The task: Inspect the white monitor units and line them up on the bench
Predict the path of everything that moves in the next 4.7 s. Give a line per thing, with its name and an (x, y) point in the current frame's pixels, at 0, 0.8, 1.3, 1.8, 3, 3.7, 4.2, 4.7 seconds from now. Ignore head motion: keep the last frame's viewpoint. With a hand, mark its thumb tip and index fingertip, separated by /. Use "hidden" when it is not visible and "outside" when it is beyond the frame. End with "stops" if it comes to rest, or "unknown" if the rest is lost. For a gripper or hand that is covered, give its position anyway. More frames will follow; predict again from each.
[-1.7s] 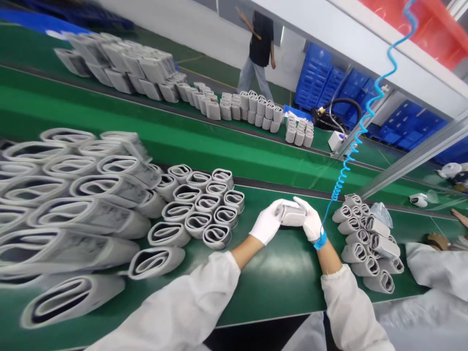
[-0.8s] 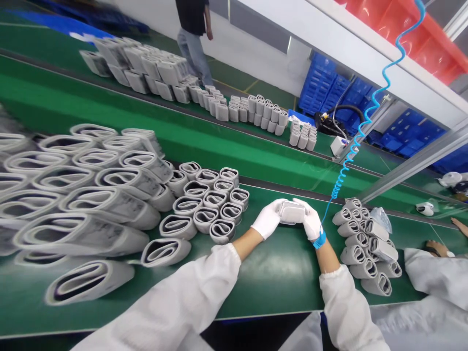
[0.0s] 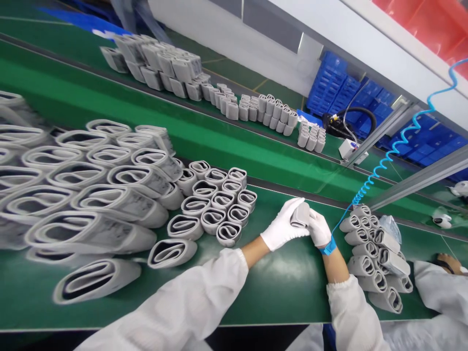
white monitor unit with grey cuff: (301, 215) (292, 205) (290, 180) (296, 180) (307, 183) stops
left hand: (309, 232)/(303, 200) (301, 221)/(293, 191) (300, 218)/(299, 198) (299, 219)/(301, 202) (297, 216)/(299, 200) (296, 217)/(298, 202) (298, 215)/(297, 208) (291, 209)/(295, 210)
right hand: (301, 217)/(297, 210) (307, 198)/(306, 193) (311, 178)/(311, 175) (313, 178)/(314, 175) (315, 209)/(316, 194) (313, 208)/(295, 199) (312, 214)/(299, 202) (311, 212)/(292, 199)

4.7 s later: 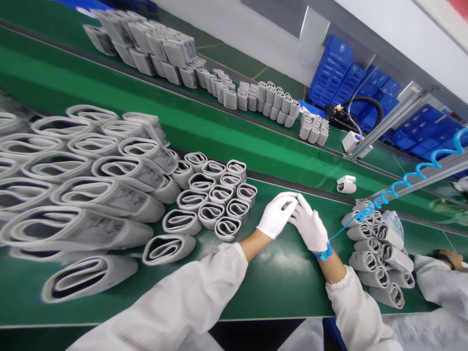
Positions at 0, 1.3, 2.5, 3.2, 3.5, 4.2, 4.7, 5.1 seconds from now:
left hand: (293, 203)/(297, 205) (297, 217)/(303, 194) (302, 214)/(306, 200) (304, 210)/(304, 211) (304, 208)/(301, 213) (306, 202)/(298, 213) (306, 206)/(303, 213) (312, 212)/(303, 222)
right hand: (314, 207)/(293, 194) (339, 199)/(323, 192) (348, 200)/(328, 188) (338, 206)/(306, 193) (339, 205)/(307, 192) (320, 209)/(302, 197) (326, 208)/(305, 197) (317, 211)/(300, 210)

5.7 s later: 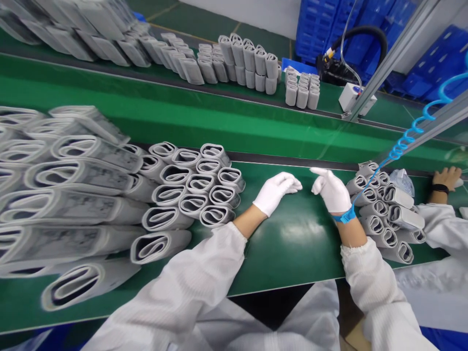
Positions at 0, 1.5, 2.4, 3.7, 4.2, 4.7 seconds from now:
left hand: (297, 179)/(296, 184) (277, 176)/(303, 171) (277, 175)/(305, 174) (279, 174)/(305, 175) (263, 166)/(276, 155) (267, 168)/(280, 157)
right hand: (330, 168)/(313, 173) (309, 179)/(309, 174) (316, 176)/(317, 182) (324, 171)/(325, 175) (332, 168)/(332, 172) (331, 177)/(326, 169)

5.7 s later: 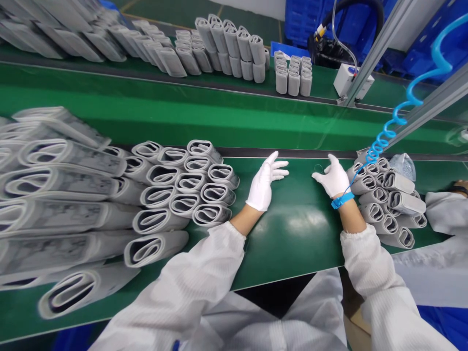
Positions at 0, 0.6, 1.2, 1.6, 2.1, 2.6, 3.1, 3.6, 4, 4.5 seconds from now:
left hand: (263, 162)/(277, 151) (266, 162)/(280, 154) (268, 163)/(284, 157) (280, 167)/(287, 159) (313, 176)/(314, 162) (320, 163)/(322, 167) (314, 163)/(321, 162) (310, 166)/(318, 159) (309, 166)/(316, 159) (301, 173)/(302, 162)
right hand: (312, 174)/(325, 158) (304, 179)/(321, 154) (326, 159)/(319, 157) stops

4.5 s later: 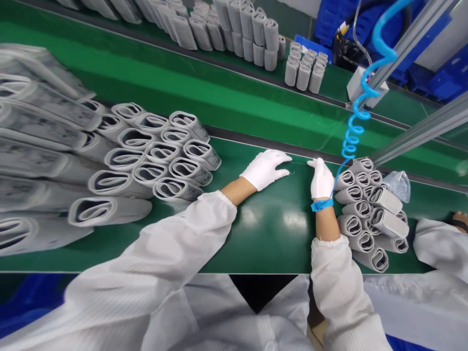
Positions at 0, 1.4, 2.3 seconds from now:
left hand: (288, 171)/(292, 160) (265, 200)/(267, 181) (213, 269)/(225, 244)
right hand: (321, 158)/(305, 166) (310, 176)/(311, 164) (308, 237)/(306, 240)

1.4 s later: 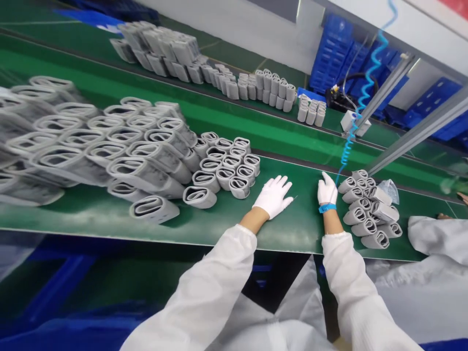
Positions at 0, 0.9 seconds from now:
left hand: (291, 198)/(291, 185) (256, 248)/(264, 230)
right hand: (322, 182)/(321, 174) (325, 224)/(323, 229)

